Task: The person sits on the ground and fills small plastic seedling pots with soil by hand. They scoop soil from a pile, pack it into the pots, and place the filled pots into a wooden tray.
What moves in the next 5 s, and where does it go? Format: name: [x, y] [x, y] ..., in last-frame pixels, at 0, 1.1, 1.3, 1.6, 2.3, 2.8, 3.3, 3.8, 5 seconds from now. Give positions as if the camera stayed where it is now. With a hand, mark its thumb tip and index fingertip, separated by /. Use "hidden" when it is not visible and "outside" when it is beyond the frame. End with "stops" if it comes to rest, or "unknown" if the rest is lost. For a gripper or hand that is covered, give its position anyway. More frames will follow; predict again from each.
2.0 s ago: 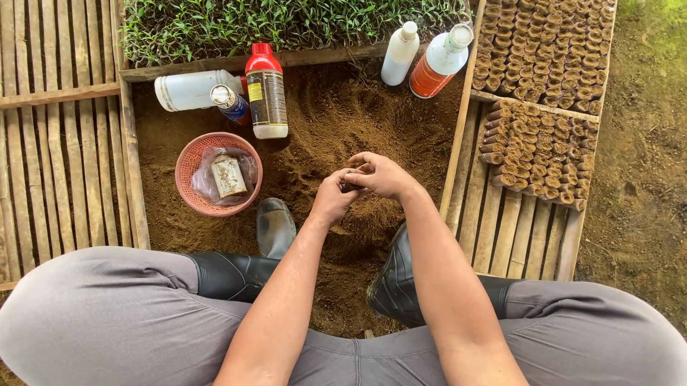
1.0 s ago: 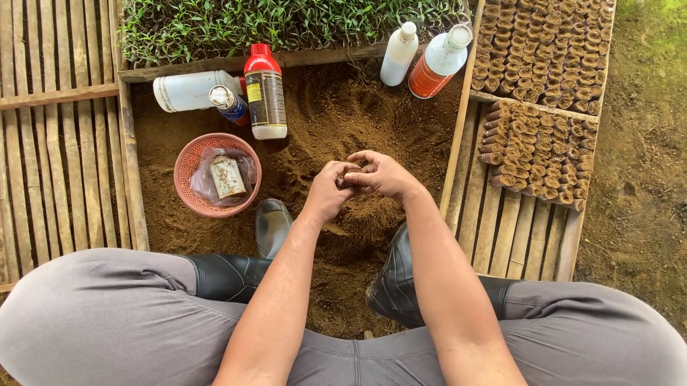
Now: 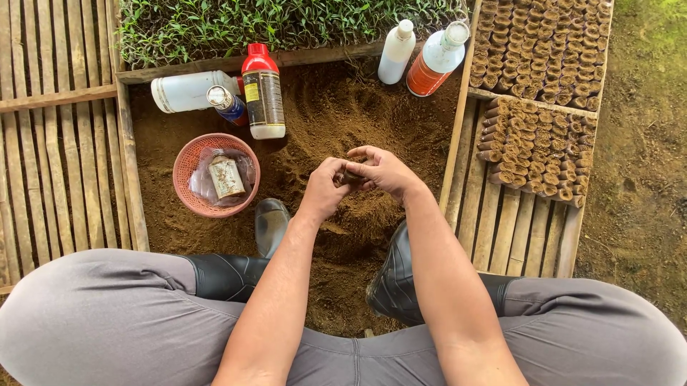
right hand: [346, 165]/[349, 154] [346, 175]/[349, 156] [346, 175]/[348, 156] [366, 165]/[362, 166] [361, 187]/[357, 185] [352, 164]/[342, 166] [338, 165]/[347, 151] [338, 172]/[343, 153] [343, 172]/[349, 151]

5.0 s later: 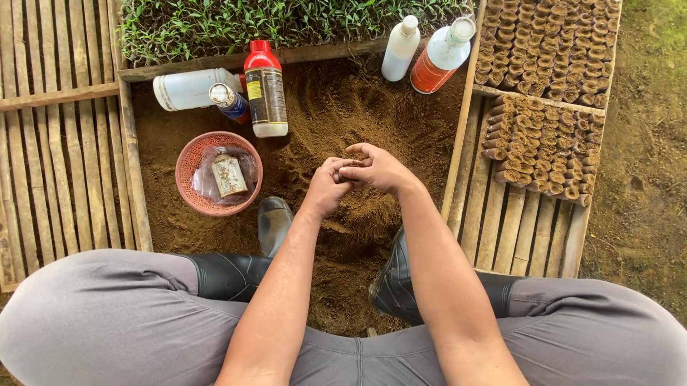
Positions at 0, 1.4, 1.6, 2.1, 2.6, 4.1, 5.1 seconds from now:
small soil-filled plastic seedling pot: [345, 173] [343, 172] [344, 173] [344, 173] [340, 167] [497, 162] [498, 158]
left hand: [354, 185]/[359, 162] [360, 181]/[358, 163] [362, 182]/[360, 163] [358, 180]/[359, 163] [352, 166]/[347, 153] [483, 171]/[483, 154] [503, 155]/[497, 149]
right hand: [345, 172]/[351, 150] [342, 172]/[347, 148] [343, 174]/[348, 148] [340, 170]/[345, 150] [339, 164]/[348, 145] [496, 164]/[496, 173] [497, 160]/[496, 166]

